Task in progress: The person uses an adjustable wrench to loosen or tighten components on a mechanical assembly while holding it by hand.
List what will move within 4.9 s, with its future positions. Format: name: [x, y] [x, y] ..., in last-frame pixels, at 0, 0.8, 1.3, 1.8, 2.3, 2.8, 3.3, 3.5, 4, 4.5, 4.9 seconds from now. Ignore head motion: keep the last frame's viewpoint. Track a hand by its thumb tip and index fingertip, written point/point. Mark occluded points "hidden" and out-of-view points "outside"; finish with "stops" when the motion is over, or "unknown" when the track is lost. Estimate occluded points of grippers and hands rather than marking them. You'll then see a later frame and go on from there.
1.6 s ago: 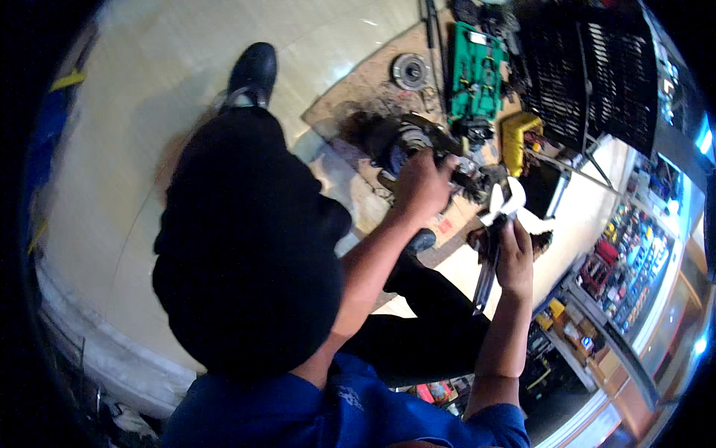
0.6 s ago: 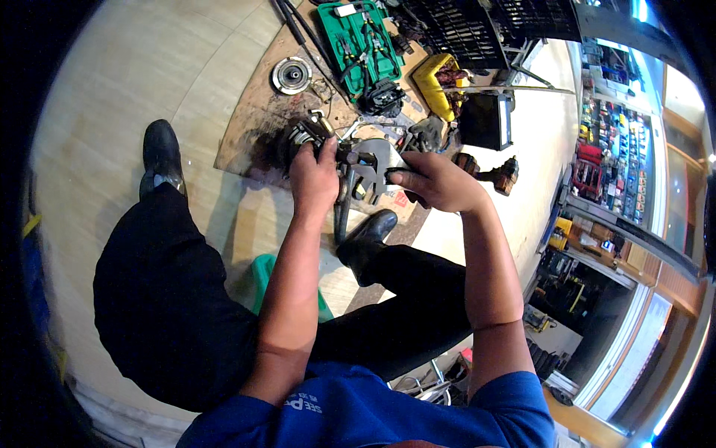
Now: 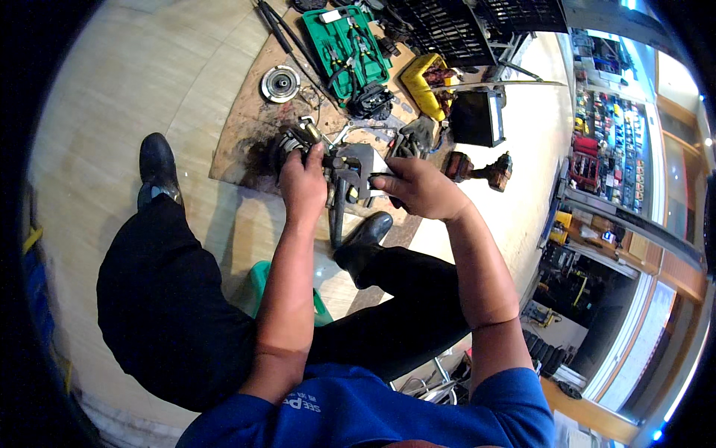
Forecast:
large silver adjustable wrench: [384, 181] [383, 209] [390, 191] [387, 184] [386, 183] [386, 171] [381, 165] [382, 165] [379, 169] [376, 185] [369, 214]
right hand: [373, 184]/[383, 187] [368, 197]/[370, 206] [380, 192]/[392, 196] [376, 183]/[389, 191] [377, 183]/[386, 188] [379, 174]/[392, 173] [372, 174]/[382, 167] [373, 173]/[377, 166] [368, 177]/[377, 170] [362, 186]/[373, 193] [358, 194]/[357, 207]

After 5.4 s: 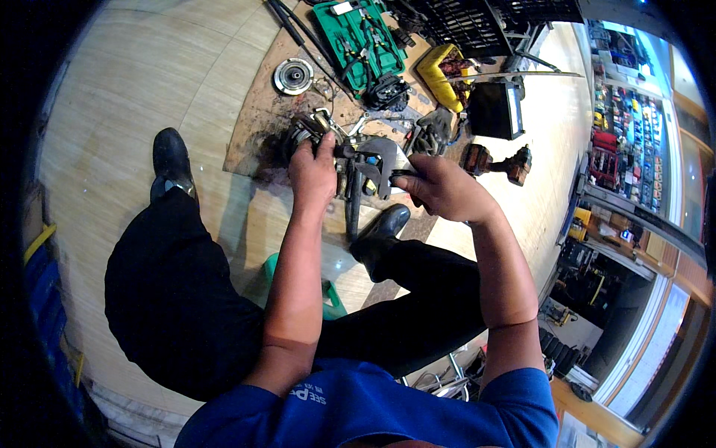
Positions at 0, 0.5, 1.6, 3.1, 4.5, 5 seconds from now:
large silver adjustable wrench: [405, 179] [401, 168] [376, 221] [400, 166] [416, 182] [398, 174]
right hand: [398, 180]/[410, 185] [392, 170]/[402, 164] [365, 199]/[369, 213] [391, 167]/[405, 167] [402, 172]/[403, 184] [389, 173]/[397, 179]

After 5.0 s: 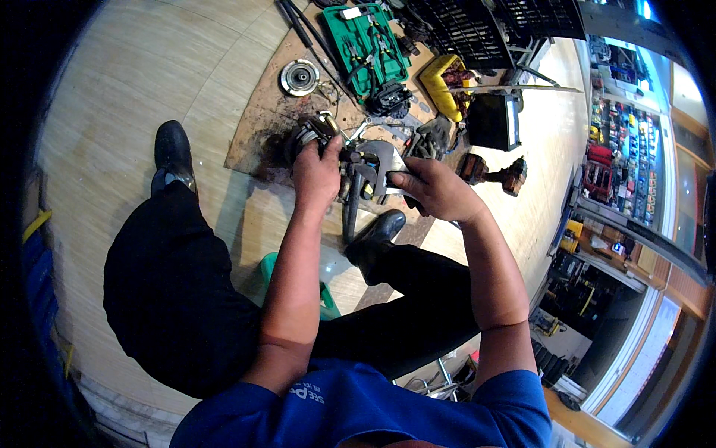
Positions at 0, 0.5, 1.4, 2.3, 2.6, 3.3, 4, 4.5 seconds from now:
large silver adjustable wrench: [401, 179] [398, 178] [400, 176] [422, 186] [402, 179] [400, 177] [383, 222] [406, 184]
right hand: [393, 178]/[400, 185] [388, 177]/[394, 181] [388, 175]/[399, 178] [410, 179]/[414, 185] [394, 180]/[403, 183] [390, 176]/[400, 180] [377, 196]/[371, 209] [397, 179]/[403, 188]

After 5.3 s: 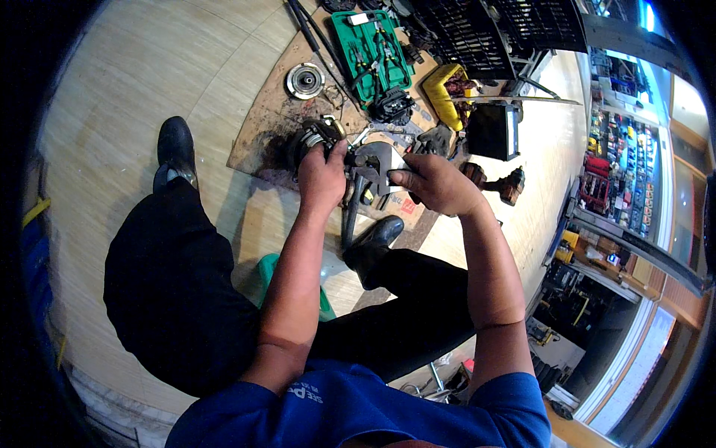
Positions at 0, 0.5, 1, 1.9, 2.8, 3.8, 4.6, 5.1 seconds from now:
large silver adjustable wrench: [402, 178] [372, 231] [420, 192] [402, 181] [421, 188] [402, 179] [387, 226] [411, 190]
right hand: [391, 177]/[399, 177] [365, 204]/[362, 216] [411, 185]/[413, 193] [392, 180]/[404, 183] [413, 174]/[410, 187] [395, 179]/[404, 182] [381, 206]/[374, 215] [403, 188]/[411, 194]

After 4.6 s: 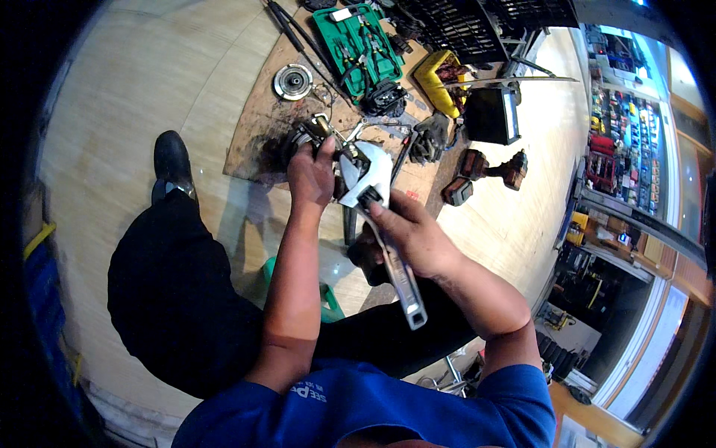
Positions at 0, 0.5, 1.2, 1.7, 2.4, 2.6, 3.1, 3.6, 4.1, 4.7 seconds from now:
large silver adjustable wrench: [379, 222] [404, 182] [393, 173] [388, 197] [414, 180] [401, 174] [395, 171] [395, 176] [372, 223] [418, 181]
right hand: [371, 202]/[366, 211] [394, 181]/[405, 186] [384, 174]/[394, 176] [374, 187]/[382, 199] [404, 178]/[409, 184] [392, 174]/[401, 180] [386, 171]/[399, 173] [385, 175]/[396, 177] [366, 201]/[358, 208] [406, 176]/[408, 180]

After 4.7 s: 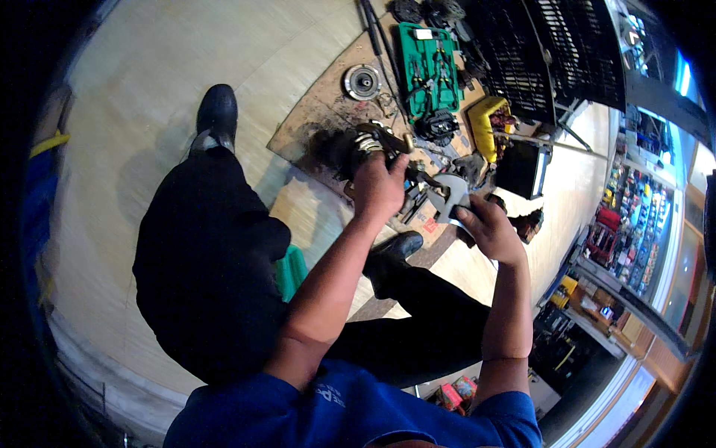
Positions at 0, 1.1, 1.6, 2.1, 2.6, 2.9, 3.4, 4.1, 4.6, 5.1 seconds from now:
large silver adjustable wrench: [465, 216] [481, 219] [505, 196] [518, 221] [455, 211] [450, 205] [449, 198] [448, 198] [448, 205] [446, 199]
metal pulley assembly with gear puller: [367, 149] [368, 160] [383, 169] [376, 163] [375, 155] [377, 150] stops
left hand: [406, 156]/[390, 162] [411, 162]/[396, 167] [381, 148]/[374, 154] [373, 144]/[369, 146] [387, 148]/[378, 147] [396, 153]/[382, 151] stops
right hand: [459, 209]/[455, 212] [482, 209]/[472, 207] [504, 195]/[496, 197] [520, 233]/[508, 223] [451, 212]/[456, 214] [444, 205]/[450, 210] [441, 197]/[452, 201] [441, 198]/[446, 198] stops

